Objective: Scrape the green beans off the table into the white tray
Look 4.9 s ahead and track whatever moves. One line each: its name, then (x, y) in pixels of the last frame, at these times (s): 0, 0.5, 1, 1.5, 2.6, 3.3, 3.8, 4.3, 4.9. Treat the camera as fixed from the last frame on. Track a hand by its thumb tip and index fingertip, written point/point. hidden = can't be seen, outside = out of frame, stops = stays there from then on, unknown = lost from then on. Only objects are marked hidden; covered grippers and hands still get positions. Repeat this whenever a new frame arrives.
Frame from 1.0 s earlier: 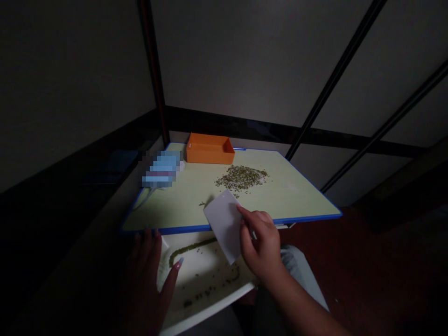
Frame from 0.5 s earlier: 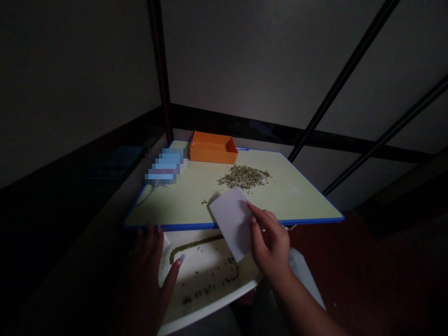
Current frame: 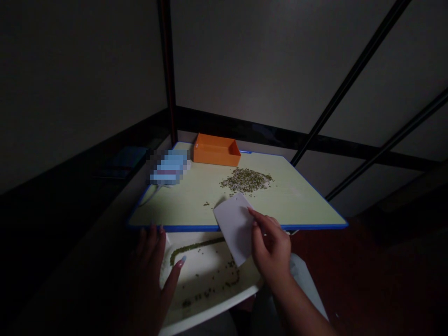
white plastic scraper: (235, 227) (229, 221) (232, 224) (236, 220) (234, 214) (229, 218) (229, 216) (233, 210) (219, 197)
right hand: (255, 225)/(247, 212) (249, 222)/(241, 208) (251, 224)/(243, 211) (257, 219)/(249, 207) (253, 212)/(247, 202) (248, 219)/(240, 206) (246, 217)/(238, 204) (248, 211)/(241, 200) (234, 194)/(228, 183)

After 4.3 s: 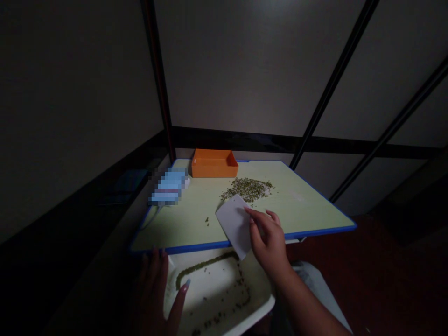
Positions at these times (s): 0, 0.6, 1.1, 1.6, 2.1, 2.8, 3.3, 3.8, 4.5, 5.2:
white plastic scraper: (236, 224) (221, 212) (219, 216) (222, 220) (224, 227) (229, 218) (209, 210) (206, 217) (209, 223) (212, 223)
right hand: (251, 223)/(243, 212) (236, 206)/(229, 196) (233, 205)/(224, 197) (235, 208)/(227, 202) (236, 212)/(228, 207) (242, 207)/(235, 199) (221, 198)/(212, 193) (218, 203)/(209, 199) (221, 207)/(211, 205) (225, 208)/(214, 204)

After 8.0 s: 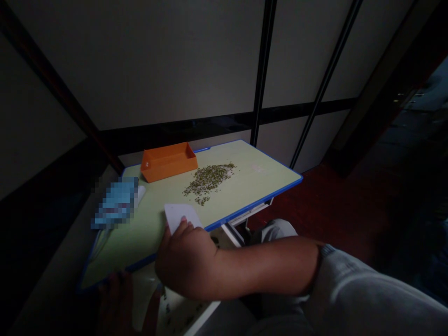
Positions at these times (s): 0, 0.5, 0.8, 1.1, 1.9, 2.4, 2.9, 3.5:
white plastic scraper: (182, 219) (176, 214) (200, 192) (217, 200) (203, 197) (218, 184) (203, 195) (195, 205)
right hand: (165, 252)/(166, 229) (176, 240)/(166, 220) (221, 203)/(204, 183) (231, 193)/(219, 188) (214, 186)/(205, 186) (230, 177)/(221, 172) (214, 185)/(203, 183) (202, 188)/(193, 190)

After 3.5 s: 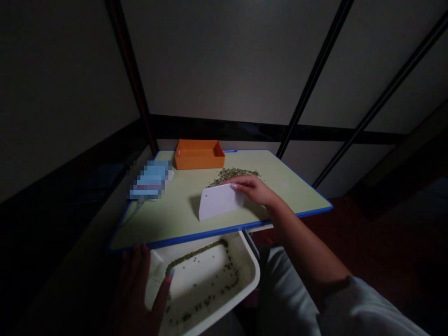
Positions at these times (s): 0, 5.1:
white plastic scraper: (221, 201) (290, 166)
right hand: (231, 187)/(222, 186) (300, 178)/(291, 163)

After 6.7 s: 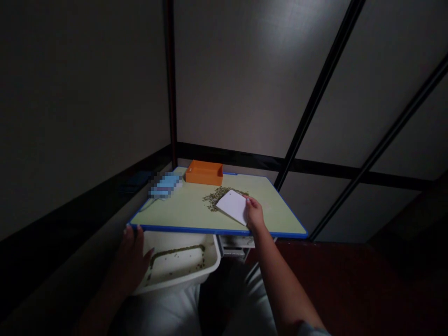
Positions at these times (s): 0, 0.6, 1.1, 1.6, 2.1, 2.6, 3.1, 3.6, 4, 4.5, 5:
left hand: (148, 247)/(140, 229) (132, 259)/(151, 230) (135, 259)/(156, 230) (143, 258)/(162, 231) (144, 256)/(160, 229) (143, 258)/(161, 231) (148, 257)/(161, 230) stops

